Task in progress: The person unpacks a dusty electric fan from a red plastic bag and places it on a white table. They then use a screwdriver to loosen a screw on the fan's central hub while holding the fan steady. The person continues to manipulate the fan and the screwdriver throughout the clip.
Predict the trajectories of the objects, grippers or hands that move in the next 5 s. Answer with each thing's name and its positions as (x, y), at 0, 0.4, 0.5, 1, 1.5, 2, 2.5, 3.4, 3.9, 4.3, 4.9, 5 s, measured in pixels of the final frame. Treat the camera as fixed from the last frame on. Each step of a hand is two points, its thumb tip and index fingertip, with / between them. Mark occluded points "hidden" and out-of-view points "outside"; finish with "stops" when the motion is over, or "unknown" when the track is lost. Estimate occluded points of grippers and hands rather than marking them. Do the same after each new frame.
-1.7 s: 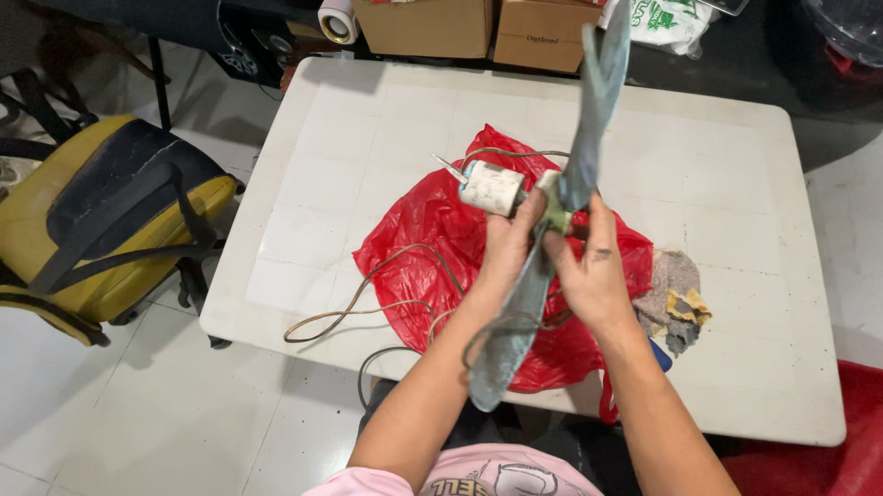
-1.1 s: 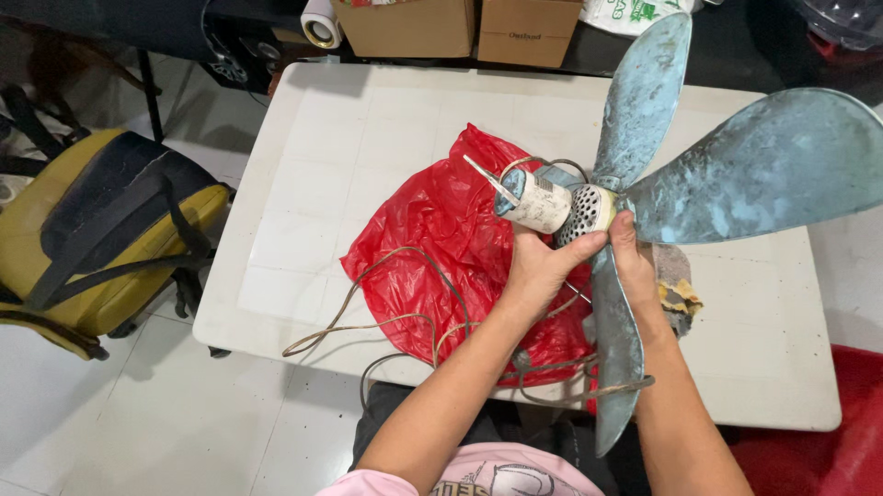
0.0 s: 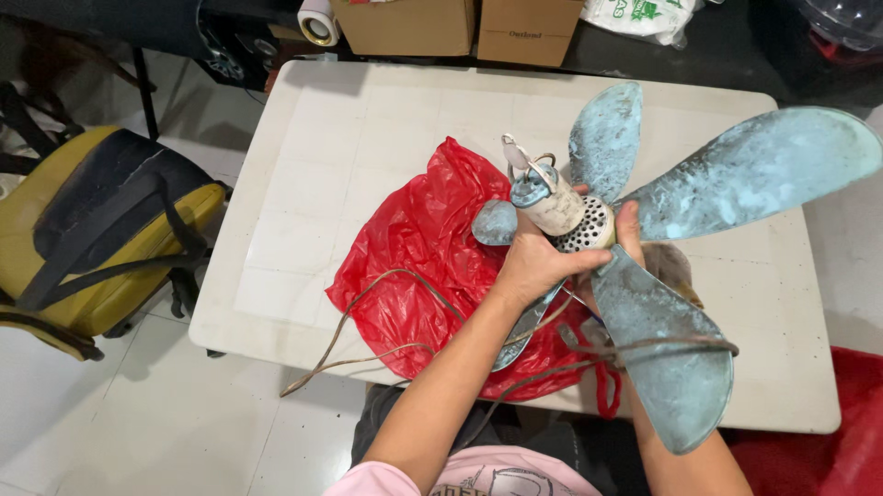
dusty blue-bladed electric fan: (590, 226) (588, 221) (588, 221) (575, 229) (552, 229) (561, 233) (577, 237) (521, 203) (552, 205) (579, 223) (591, 245) (596, 253)
left hand: (608, 255)/(564, 185) (606, 235)/(549, 186) (609, 233)/(549, 184) (560, 200)/(533, 180) (535, 188)/(511, 176) (544, 198)/(516, 186) (559, 224)/(540, 192) (445, 175)/(437, 167) (540, 202)/(556, 159) (557, 264)/(575, 191) (607, 250)/(605, 238) (607, 261)/(609, 246)
right hand: (630, 211)/(595, 257) (629, 212)/(591, 253) (627, 213)/(592, 251) (618, 210)/(587, 233) (599, 206)/(559, 202) (603, 214)/(564, 206) (621, 218)/(578, 211) (529, 184)/(529, 187) (571, 181)/(550, 178) (614, 197)/(598, 221) (684, 263)/(717, 226) (647, 280)/(661, 225)

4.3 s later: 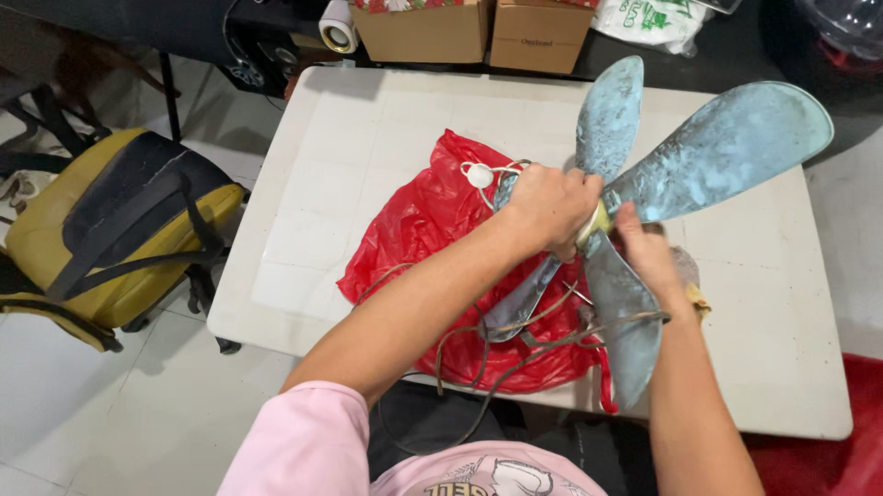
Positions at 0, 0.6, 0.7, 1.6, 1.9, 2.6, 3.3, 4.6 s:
dusty blue-bladed electric fan: (586, 220) (599, 244) (604, 252) (586, 225) (602, 190) (568, 191) (511, 226) (513, 238)
brown power cord with plug: (455, 347) (455, 347) (455, 347) (441, 317) (443, 319) (394, 218) (384, 241) (384, 241)
left hand: (564, 260)/(583, 189) (614, 250)/(614, 238) (615, 260)/(617, 246) (558, 351)/(545, 328) (530, 324)/(528, 305) (385, 117)/(387, 97) (546, 218)/(478, 180) (534, 230)/(504, 212)
right hand: (622, 196)/(606, 220) (692, 261)/(725, 224) (655, 279)/(669, 225) (607, 246)/(621, 210) (628, 218)/(634, 188) (580, 221)/(604, 207) (520, 256)/(540, 244) (531, 271)/(541, 251)

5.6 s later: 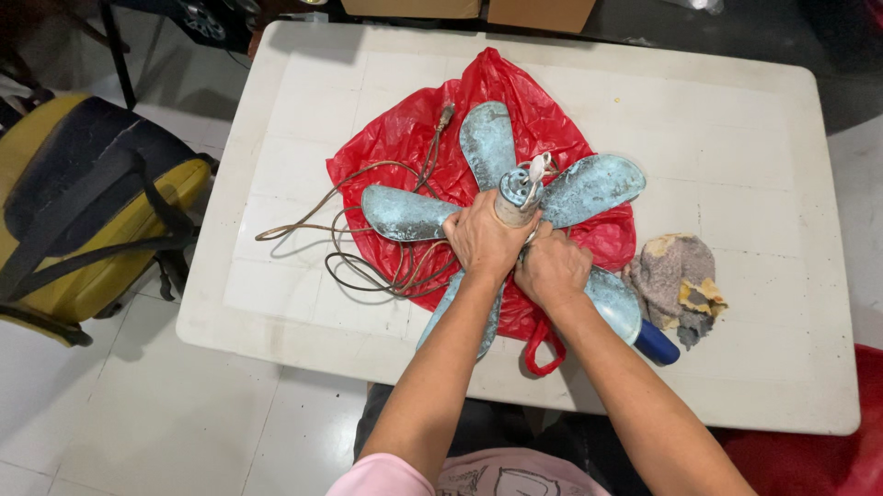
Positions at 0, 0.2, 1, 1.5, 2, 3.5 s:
left hand: (541, 219)/(507, 202) (539, 217)/(507, 203) (539, 215)/(501, 201) (540, 218)/(503, 202) (542, 215)/(500, 201) (525, 220)/(488, 196)
right hand: (523, 253)/(544, 237) (522, 256)/(544, 238) (528, 259)/(543, 236) (533, 261)/(544, 232) (527, 266)/(546, 230) (583, 300)/(608, 274)

